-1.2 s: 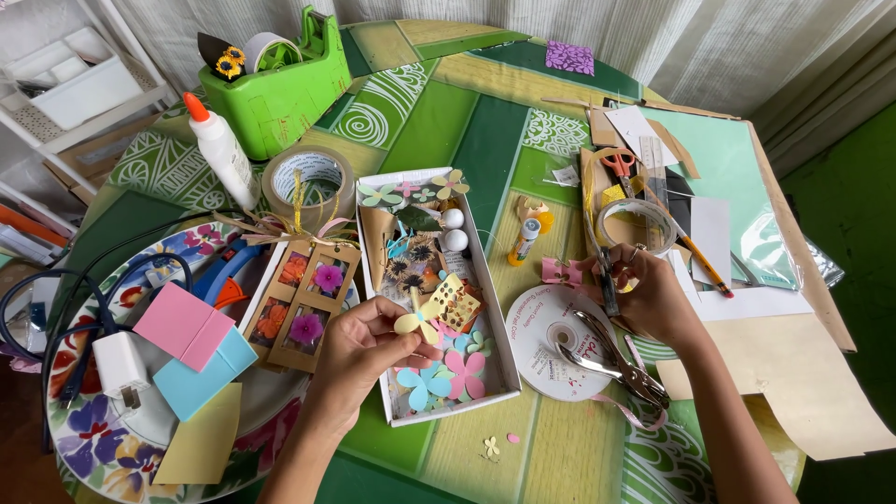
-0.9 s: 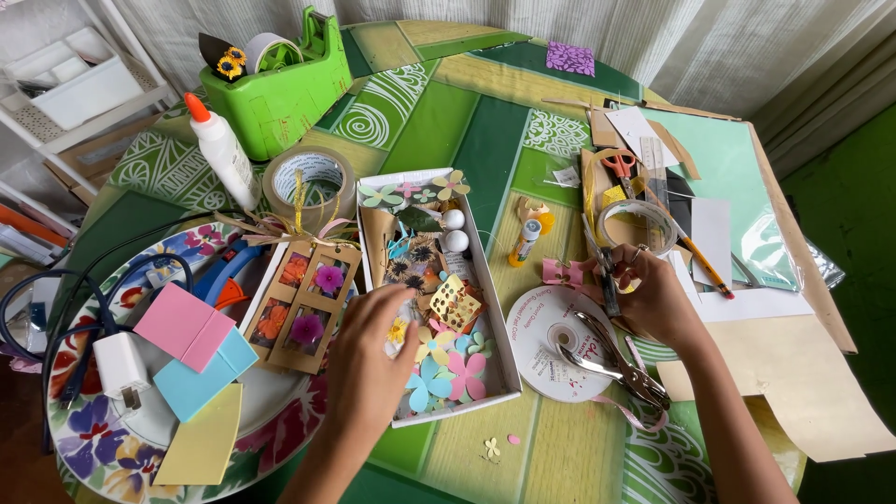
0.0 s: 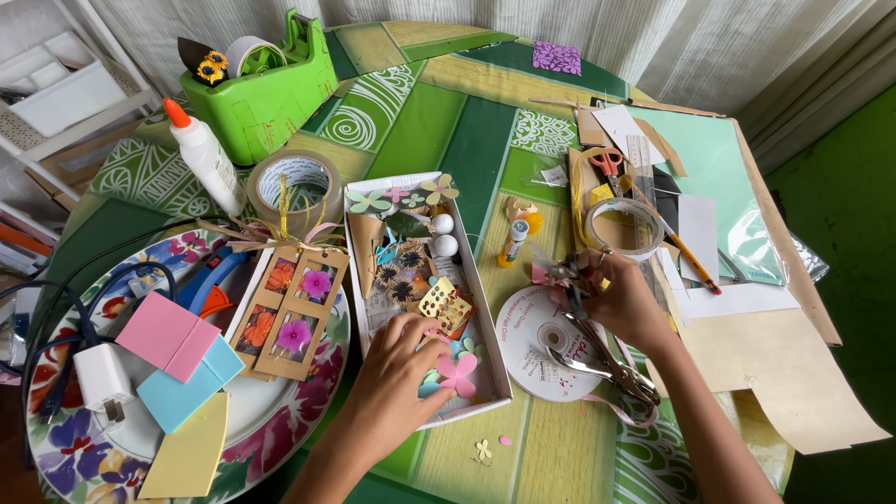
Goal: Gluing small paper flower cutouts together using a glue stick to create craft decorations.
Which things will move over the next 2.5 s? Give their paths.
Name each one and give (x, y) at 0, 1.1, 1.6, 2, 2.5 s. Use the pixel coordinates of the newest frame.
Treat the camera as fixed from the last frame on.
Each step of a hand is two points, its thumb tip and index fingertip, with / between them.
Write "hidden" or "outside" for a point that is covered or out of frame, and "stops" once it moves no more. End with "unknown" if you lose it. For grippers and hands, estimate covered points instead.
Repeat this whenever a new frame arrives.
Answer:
large black-handled scissors: (581, 284) (588, 280) (566, 297) (548, 341) (526, 340)
pink paper scrap with punched holes: (546, 274) (512, 340) (455, 339) (464, 355) (446, 359)
left hand: (450, 387)/(443, 363) (461, 370)/(457, 321) (456, 362)/(455, 366) (468, 367)/(476, 360) (462, 362)/(460, 372)
right hand: (553, 295)/(574, 282) (532, 346)/(536, 332) (491, 353)/(506, 340) (491, 363)/(506, 340) (476, 369)/(485, 354)

